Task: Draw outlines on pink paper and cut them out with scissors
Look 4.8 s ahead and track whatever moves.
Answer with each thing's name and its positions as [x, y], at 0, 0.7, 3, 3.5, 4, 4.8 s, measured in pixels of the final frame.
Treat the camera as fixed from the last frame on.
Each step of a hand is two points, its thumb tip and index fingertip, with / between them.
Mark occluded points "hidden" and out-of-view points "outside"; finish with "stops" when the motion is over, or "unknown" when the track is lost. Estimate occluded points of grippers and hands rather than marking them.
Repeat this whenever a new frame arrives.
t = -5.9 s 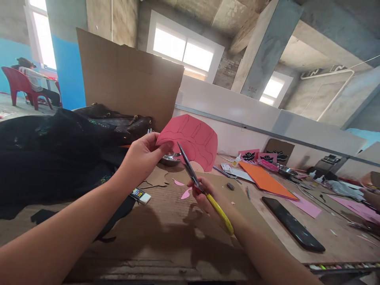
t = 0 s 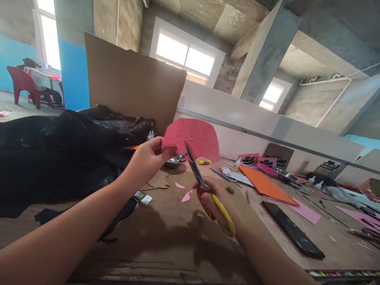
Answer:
pink paper sheet with drawn outlines: [192, 139] [192, 139] [188, 149] [177, 143] [201, 168] [200, 224]
scissors with red and yellow handles: [204, 186] hidden [198, 188] [195, 191] [219, 195] [214, 191]
left hand: [180, 146]/[177, 148] [180, 146]/[177, 148] [178, 147]/[174, 149] [165, 139]/[163, 139] [185, 168]/[189, 162] [187, 210]/[181, 211]

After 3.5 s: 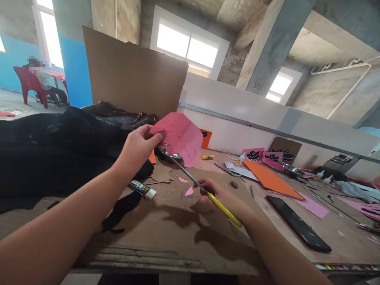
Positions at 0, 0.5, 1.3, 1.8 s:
pink paper sheet with drawn outlines: [180, 138] [205, 163] [204, 217] [207, 220]
scissors with red and yellow handles: [199, 185] [223, 189] [218, 185] [218, 185]
left hand: [167, 133]/[165, 133] [188, 163]/[192, 157] [191, 203]/[185, 204] [195, 251]/[203, 234]
right hand: [198, 199]/[196, 189] [222, 187]/[223, 165] [228, 171]/[229, 169] [223, 168]/[226, 167]

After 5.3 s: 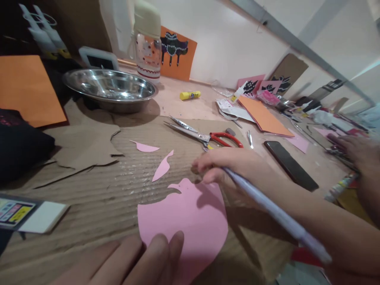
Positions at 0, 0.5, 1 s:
pink paper sheet with drawn outlines: hidden [180, 224] [179, 215]

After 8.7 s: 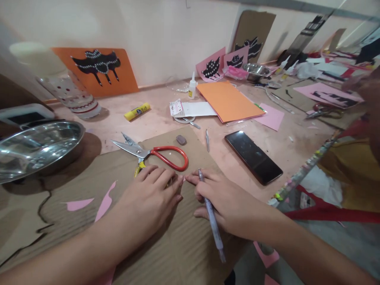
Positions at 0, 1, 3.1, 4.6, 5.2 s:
pink paper sheet with drawn outlines: [107, 278] [107, 278] [107, 278] [107, 278] [93, 276]
lavender pen: [212, 216] [220, 210] hidden outside outside
small pink paper scrap: [185, 179] [189, 179] [165, 242] outside [14, 232]
left hand: [179, 194]/[183, 183] [187, 181]/[189, 181] [153, 234]/[154, 250] outside outside/[10, 237]
right hand: [193, 213]/[197, 203] [200, 202]/[206, 196] unknown

